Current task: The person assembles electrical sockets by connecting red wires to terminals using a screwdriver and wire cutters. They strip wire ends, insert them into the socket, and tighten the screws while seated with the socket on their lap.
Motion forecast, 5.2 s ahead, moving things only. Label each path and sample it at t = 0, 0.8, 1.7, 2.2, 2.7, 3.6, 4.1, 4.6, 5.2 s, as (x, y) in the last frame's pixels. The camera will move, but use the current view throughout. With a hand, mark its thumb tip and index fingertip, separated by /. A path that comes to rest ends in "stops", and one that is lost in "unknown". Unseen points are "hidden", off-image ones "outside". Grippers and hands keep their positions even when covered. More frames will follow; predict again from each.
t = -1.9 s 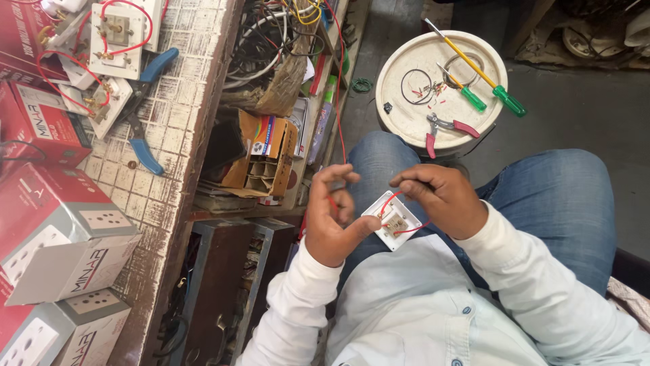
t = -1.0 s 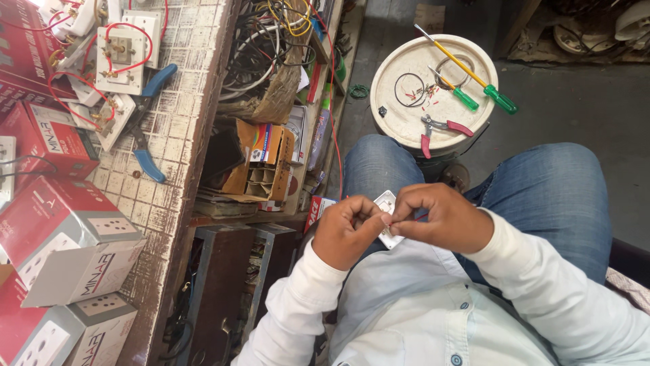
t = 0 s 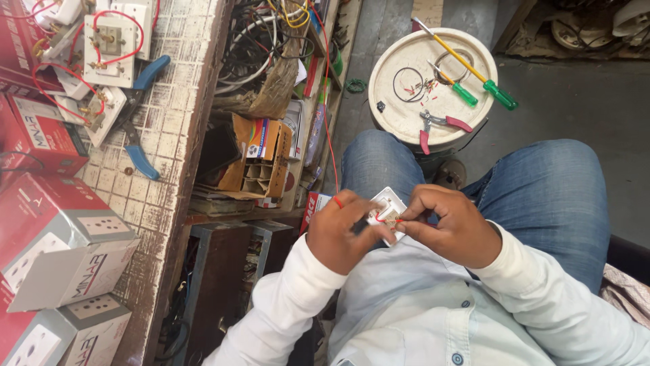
short red wire: (384, 220) hidden (421, 239) (420, 233) (436, 208) (436, 208) (435, 208) (421, 237) (411, 237)
long red wire: (333, 158) (345, 139) (340, 152) (339, 150) (340, 138) (339, 139) (336, 142) (341, 142) (334, 142)
left hand: (374, 224)/(370, 222) (401, 216)/(401, 216) (391, 211)/(390, 195) (395, 217)/(394, 213) (384, 203)/(382, 200) (385, 201)/(384, 199) (383, 203)/(381, 201) (385, 210)/(383, 205) (381, 215)/(384, 208)
right hand: (402, 229)/(409, 223) (405, 220)/(417, 217) (409, 207)/(410, 205) (409, 215)/(409, 207) (512, 96)/(508, 102) (500, 112)/(501, 98) (498, 97)/(501, 82) (402, 207)/(400, 205) (399, 213)/(399, 209)

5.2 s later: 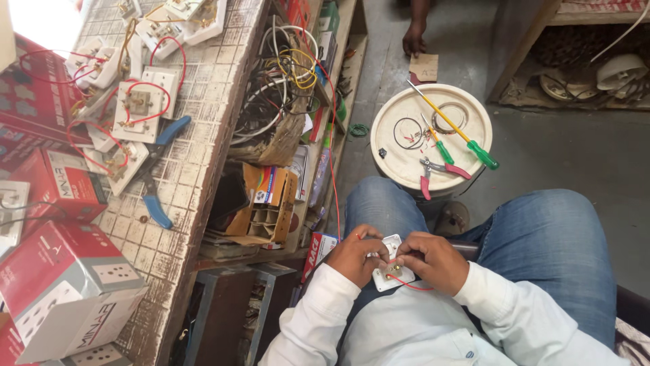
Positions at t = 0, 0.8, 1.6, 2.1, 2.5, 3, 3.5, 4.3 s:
short red wire: (414, 287) (414, 288) (402, 283) (400, 281) (398, 279) (397, 281) (394, 280) (430, 271)
left hand: (384, 265)/(385, 258) (372, 265)/(377, 251) (380, 251)/(372, 250) (378, 258)/(379, 252) (374, 256)/(379, 246) (385, 263)/(375, 251) (378, 260)/(378, 250) (378, 263)/(369, 250)
right hand: (401, 261)/(402, 257) (404, 259)/(405, 254) (397, 266)/(397, 257) (398, 265)/(400, 258) (396, 265)/(401, 260) (394, 262)/(400, 257) (392, 264)/(396, 258) (440, 167)/(447, 159)

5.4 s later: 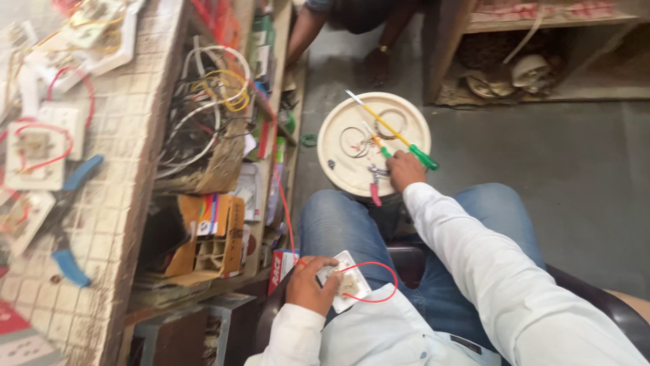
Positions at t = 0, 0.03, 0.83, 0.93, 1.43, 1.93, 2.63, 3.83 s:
white socket plate with red wire loop: (344, 282) (343, 282) (331, 275) (331, 276) (332, 276) (334, 277) (336, 275) (342, 272)
short red wire: (394, 279) (395, 279) (379, 276) (380, 277) (380, 277) (381, 277) (382, 276) (387, 275)
long red wire: (287, 213) (287, 215) (274, 202) (275, 203) (274, 205) (274, 209) (273, 206) (282, 201)
small green-handled screwdriver: (382, 147) (382, 149) (334, 260) (328, 265) (323, 271) (315, 280) (302, 275) (331, 258)
left hand: (339, 275)/(334, 263) (340, 277)/(335, 265) (342, 259)/(342, 247) (341, 259)/(343, 250) (341, 259)/(346, 250) (343, 258)/(345, 247) (345, 255)/(347, 246) (338, 256)/(349, 240)
right hand: (395, 168)/(390, 165) (394, 167)/(390, 165) (368, 236)/(368, 228) (362, 243)/(361, 234) (363, 251)/(358, 243) (365, 259)/(351, 253) (338, 255)/(322, 245) (357, 238)/(365, 229)

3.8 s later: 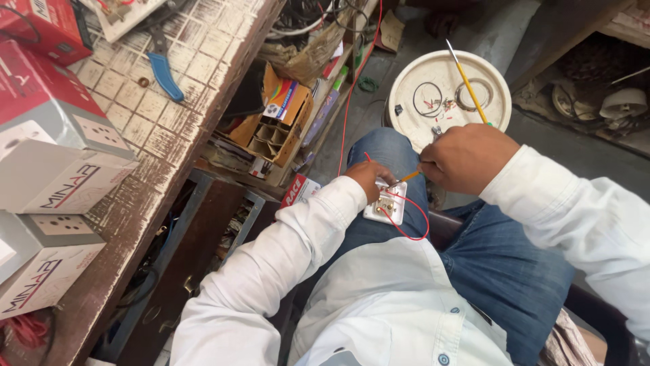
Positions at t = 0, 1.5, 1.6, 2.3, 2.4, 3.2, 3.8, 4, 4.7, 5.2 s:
white socket plate with red wire loop: (386, 203) (402, 212) (404, 212) (406, 206) (421, 199) (453, 130) (468, 130) stops
short red wire: (427, 224) (443, 194) (447, 192) (453, 190) (469, 185) (457, 152) (469, 161) stops
long red wire: (346, 117) (357, 109) (357, 107) (361, 98) (361, 103) (360, 109) (365, 111) (384, 122) (386, 111) (391, 101)
small green-handled screwdriver: (414, 174) (471, 181) (476, 178) (480, 177) (501, 174) (481, 149) (412, 184) (439, 172) (437, 168) (443, 167)
left hand: (375, 193)/(392, 183) (390, 197)/(398, 188) (392, 194)/(397, 189) (393, 176)/(399, 167) (393, 172)/(401, 164) (401, 184)/(410, 163) (402, 179)/(412, 174) (429, 221)/(455, 217) outside outside
right hand: (429, 173)/(436, 171) (457, 190)/(460, 190) (461, 190)/(464, 190) (467, 191)/(463, 182) (486, 189)/(484, 178) (463, 154)/(468, 150) (405, 200)/(386, 189) (428, 194)/(411, 173) (427, 184)/(420, 175) (431, 184)/(425, 177)

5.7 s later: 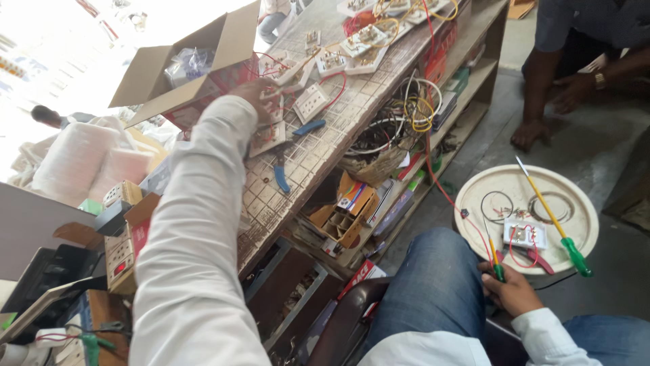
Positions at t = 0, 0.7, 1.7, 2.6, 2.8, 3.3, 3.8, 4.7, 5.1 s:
long red wire: (443, 191) (440, 191) (445, 196) (443, 199) (441, 197) (441, 189) (438, 188) (434, 182) (450, 217)
small green-handled screwdriver: (496, 262) (497, 262) (497, 272) (497, 272) (497, 273) (489, 268) (482, 266) (478, 268) (474, 259)
white switch plate with red wire loop: (298, 103) (314, 131) stops
white socket plate: hidden hidden (284, 64) (298, 53) (301, 50) (319, 69) (294, 49) (491, 213) (477, 197)
white socket plate with brass terminals: (331, 62) (331, 62) (331, 62) (331, 62) (331, 62) (331, 62) (312, 31) (511, 207) (504, 191)
left hand: (269, 120)/(276, 91) (286, 107)/(268, 66) (271, 71)/(283, 67) (283, 52)/(271, 56) (301, 46)/(291, 52) (320, 58)/(317, 63) (300, 35)/(291, 43) (503, 217)/(495, 206) (523, 135)/(514, 136)
right hand: (482, 276)/(476, 268) (481, 275)/(476, 267) (475, 276)/(473, 270) (476, 279)/(477, 273) (476, 280)/(476, 274) (473, 278)/(472, 271) (465, 275)/(464, 270) (459, 270)/(459, 262) (457, 269)/(457, 265)

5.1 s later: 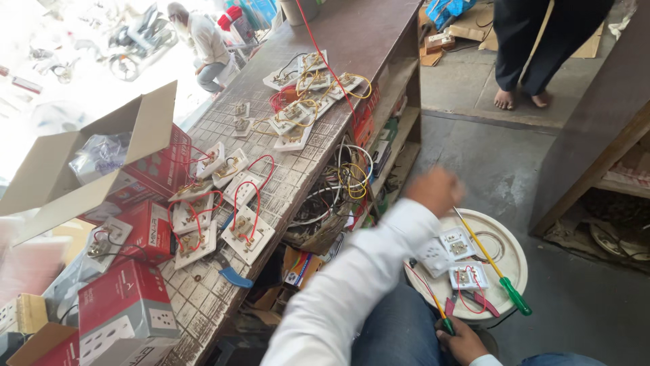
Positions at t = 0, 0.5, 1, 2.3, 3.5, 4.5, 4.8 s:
long red wire: (411, 272) (391, 247) (392, 249) (388, 254) (405, 217) (380, 278) (388, 279)
small green-handled screwdriver: (444, 316) (449, 325) (452, 327) (447, 304) (470, 287) stops
pink-handled wire cutters: (471, 299) (471, 299) (471, 299) (471, 299) (463, 288) outside outside
white socket plate: (434, 258) (434, 258) (434, 258) (434, 258) (404, 242) (394, 354) (394, 354)
white socket plate with brass terminals: (294, 136) (285, 117) (268, 145) stops
left hand: (462, 191)/(454, 191) (297, 143)/(288, 110) (241, 90)/(231, 83) (393, 292)/(402, 287) (396, 222)/(402, 219) (403, 328)/(412, 314) (405, 328)/(412, 318)
right hand: (430, 331)/(429, 325) (431, 334)/(430, 326) (437, 333)/(435, 324) (453, 307)/(457, 298) (445, 300)/(455, 282) outside/(423, 346) outside/(436, 340)

